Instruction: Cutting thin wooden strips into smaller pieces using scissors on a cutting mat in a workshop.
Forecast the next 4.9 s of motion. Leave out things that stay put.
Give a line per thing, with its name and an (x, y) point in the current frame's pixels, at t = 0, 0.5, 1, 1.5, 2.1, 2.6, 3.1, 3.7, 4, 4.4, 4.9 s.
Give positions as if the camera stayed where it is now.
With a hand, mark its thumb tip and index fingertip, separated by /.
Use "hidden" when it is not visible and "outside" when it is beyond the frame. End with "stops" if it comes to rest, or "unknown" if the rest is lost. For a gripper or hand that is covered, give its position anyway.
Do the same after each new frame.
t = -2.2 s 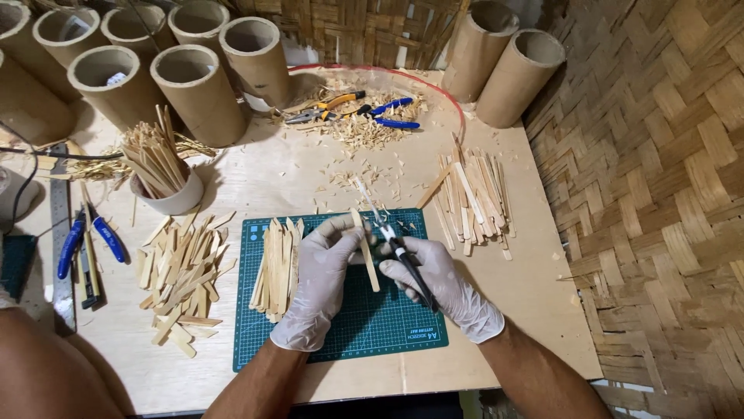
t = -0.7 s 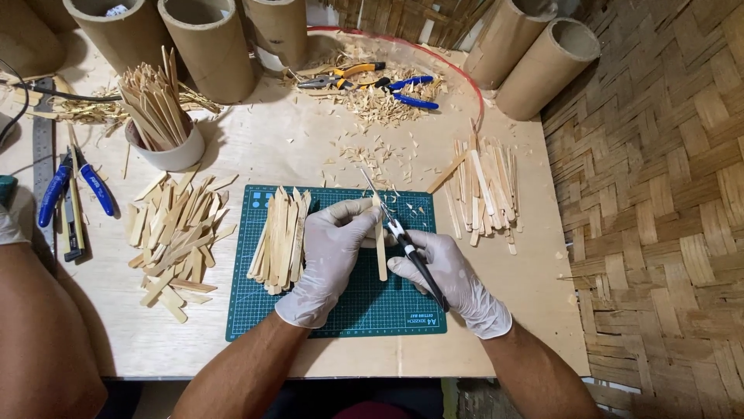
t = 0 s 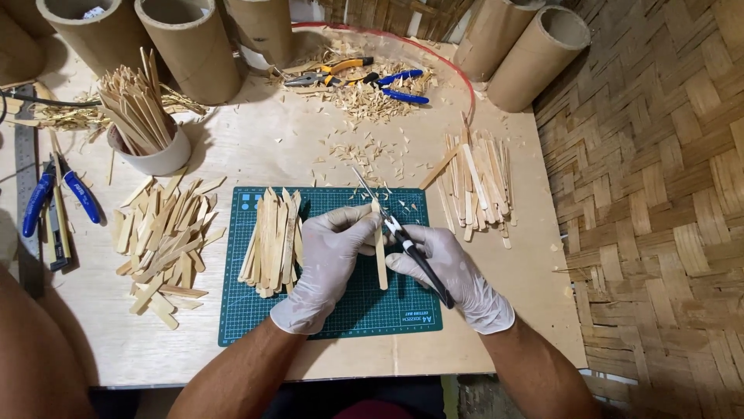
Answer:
black and white scissors: (401, 236) (397, 237) (393, 237) (483, 178) (511, 179) (480, 192) (415, 209) (399, 229) stops
left hand: (391, 215)/(384, 209) (382, 215)/(376, 212) (377, 214)/(372, 209) (316, 193)/(308, 168) (310, 189)/(301, 176) (406, 219)/(400, 190) (386, 210)/(375, 203) (379, 203)/(378, 196) (379, 205)/(377, 200) (385, 209)/(381, 203) (385, 207)/(380, 200)
right hand: (386, 262)/(384, 243) (381, 261)/(378, 245) (376, 260)/(376, 251) (464, 196)/(478, 175) (505, 193)/(516, 177) (456, 223)/(458, 205) (399, 238)/(396, 217) (385, 257)/(388, 236) (384, 257)/(384, 239) (382, 254)/(380, 234) (382, 250)/(385, 240)

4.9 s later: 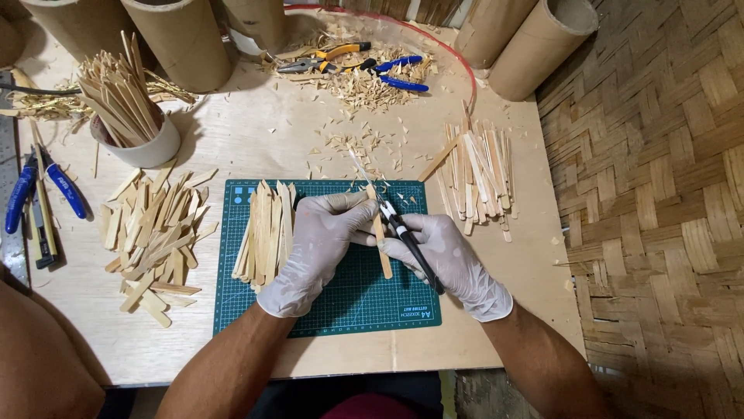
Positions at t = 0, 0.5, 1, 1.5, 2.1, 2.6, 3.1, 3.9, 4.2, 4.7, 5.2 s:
black and white scissors: (394, 221) (405, 210) (395, 224) (398, 226) (397, 225) (426, 205) (540, 160) (515, 165) (433, 207) (413, 214) (412, 220)
tan wooden stick: (379, 233) (362, 216) (371, 227) (375, 230) (379, 236) (362, 223) hidden hidden hidden hidden hidden
light wooden stick: hidden hidden hidden hidden hidden hidden hidden hidden (406, 214) (392, 223) (392, 224)
left hand: (383, 202)/(378, 195) (358, 186)/(371, 177) (376, 192)/(371, 188) (384, 196)/(379, 192) (388, 203)/(380, 196) (369, 192)/(360, 177) (291, 198)/(284, 183) (413, 210)/(412, 185) (398, 194)/(390, 175) (396, 196)/(392, 193) (397, 197)/(395, 194)
right hand: (380, 248)/(382, 237) (389, 237)/(390, 214) (380, 254)/(382, 231) (382, 252)/(381, 235) (383, 253)/(384, 241) (406, 226)/(411, 206) (530, 172)/(537, 159) (496, 196)/(499, 170) (424, 241)/(416, 211) (402, 240)/(401, 223) (400, 249)/(400, 230)

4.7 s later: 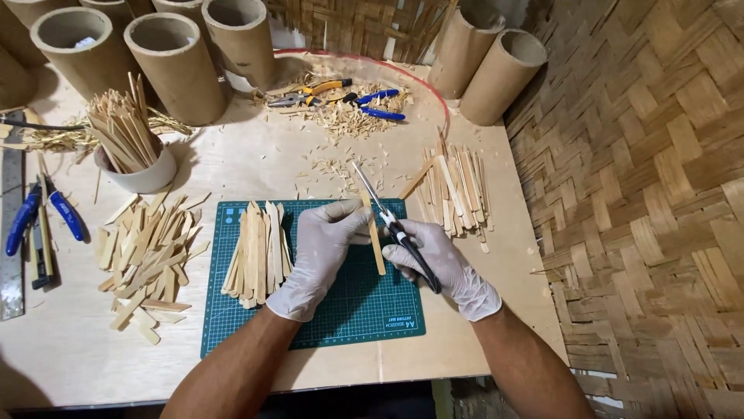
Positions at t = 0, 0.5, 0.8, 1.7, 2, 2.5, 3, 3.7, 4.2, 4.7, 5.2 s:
black and white scissors: (393, 226) (391, 230) (393, 232) (402, 223) (396, 224) (392, 232) (390, 233) (389, 232) (386, 227) (484, 177) (512, 180)
light wooden stick: (373, 234) (373, 235) (375, 235) (366, 226) (360, 225) (367, 232) (368, 232) (373, 239) (370, 236) hidden hidden
left hand: (375, 208)/(372, 206) (376, 209)/(375, 207) (379, 209)/(376, 205) (365, 201)/(366, 198) (359, 198)/(367, 190) (370, 200)/(365, 201) (374, 198)/(368, 202) (384, 206)/(375, 211) (379, 203)/(371, 206) (300, 192)/(292, 174) (299, 193)/(272, 175)
right hand: (383, 249)/(382, 235) (381, 257)/(381, 241) (382, 257)/(382, 243) (390, 243)/(388, 231) (386, 248)/(385, 231) (381, 258)/(380, 239) (378, 259)/(378, 245) (376, 256)/(377, 244) (371, 252)/(374, 245) (475, 189)/(478, 176) (492, 198)/(508, 181)

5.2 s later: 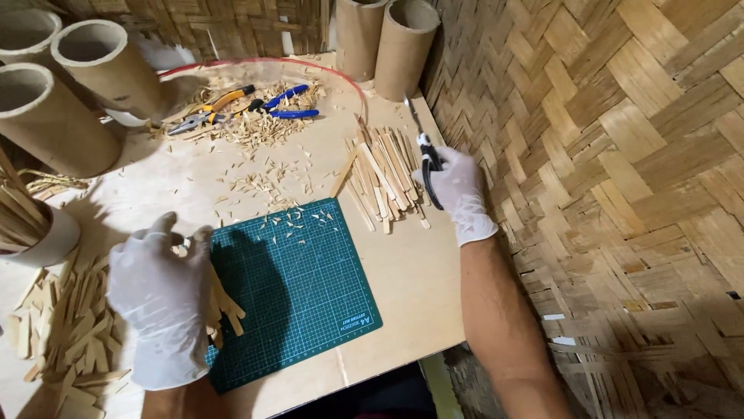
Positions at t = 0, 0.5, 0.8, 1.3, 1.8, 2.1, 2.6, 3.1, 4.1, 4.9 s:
black and white scissors: (428, 151) (416, 155) (402, 157) (353, 196) (358, 196) (379, 181) (381, 174) (360, 186) (313, 226) (309, 236)
left hand: (206, 223)/(171, 212) (276, 228)/(266, 219) (281, 231)/(272, 219) (290, 237)/(282, 227) (300, 243)/(296, 234) (306, 238)/(306, 229) (304, 238)/(304, 228) (304, 239)/(303, 231) (291, 223)/(289, 218) (287, 220)/(280, 217)
right hand: (412, 175)/(426, 153) (412, 168)/(416, 154) (394, 176)/(398, 157) (357, 213)/(353, 187) (369, 219)/(370, 196) (375, 203)/(380, 189) (380, 192)/(382, 174) (370, 205)/(371, 182) (307, 263)/(310, 236) (303, 269)/(304, 246)

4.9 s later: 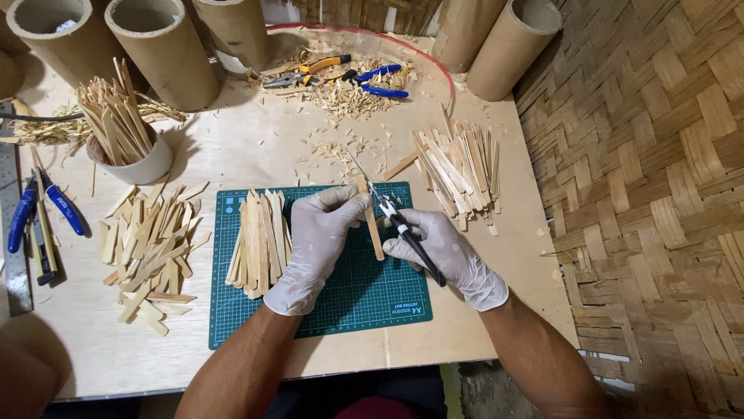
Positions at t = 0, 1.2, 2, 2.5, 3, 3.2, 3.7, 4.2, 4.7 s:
brownish wooden stick: (371, 220) (376, 229) (357, 213) (360, 215) (363, 217) (363, 218) (363, 220) (372, 227) (370, 229)
left hand: (375, 196)/(367, 192) (383, 205)/(375, 198) (360, 187)/(361, 180) (362, 183)/(357, 182) (363, 188)/(358, 187) (364, 190)/(361, 187) (367, 190)/(364, 184) (380, 198)/(377, 192) (373, 198)/(370, 193)

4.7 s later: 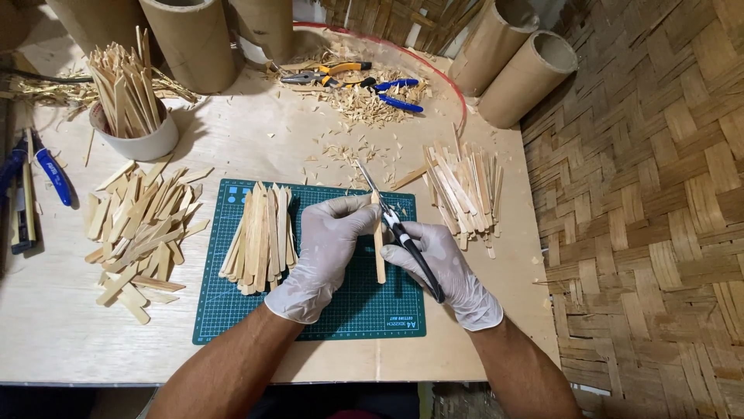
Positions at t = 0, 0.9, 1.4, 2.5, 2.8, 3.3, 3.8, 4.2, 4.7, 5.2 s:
black and white scissors: (396, 228) (443, 194) (473, 202) (479, 186) (452, 194) (477, 175) (442, 191) (438, 190) (444, 205) (395, 227)
brownish wooden stick: (378, 239) (316, 216) hidden (293, 229) (293, 229) (293, 229) (293, 229) (293, 229) (293, 229) hidden
pale wooden stick: hidden hidden hidden hidden hidden hidden hidden hidden (415, 205) (364, 224)
left hand: (385, 208)/(381, 202) (326, 186)/(323, 144) (281, 192)/(269, 200) (397, 229)/(399, 213) (394, 226)/(396, 214) (392, 226)/(395, 215) (392, 230)/(395, 221) (407, 260)/(409, 250) (398, 216)/(391, 194) (366, 198)/(363, 194)
right hand: (380, 250)/(380, 239) (432, 215)/(437, 190) (474, 221)/(480, 197) (472, 200)/(480, 183) (450, 211)/(458, 191) (474, 191)/(481, 175) (454, 210)/(454, 187) (453, 207)/(458, 186) (423, 241)/(428, 211) (380, 251)/(380, 235)

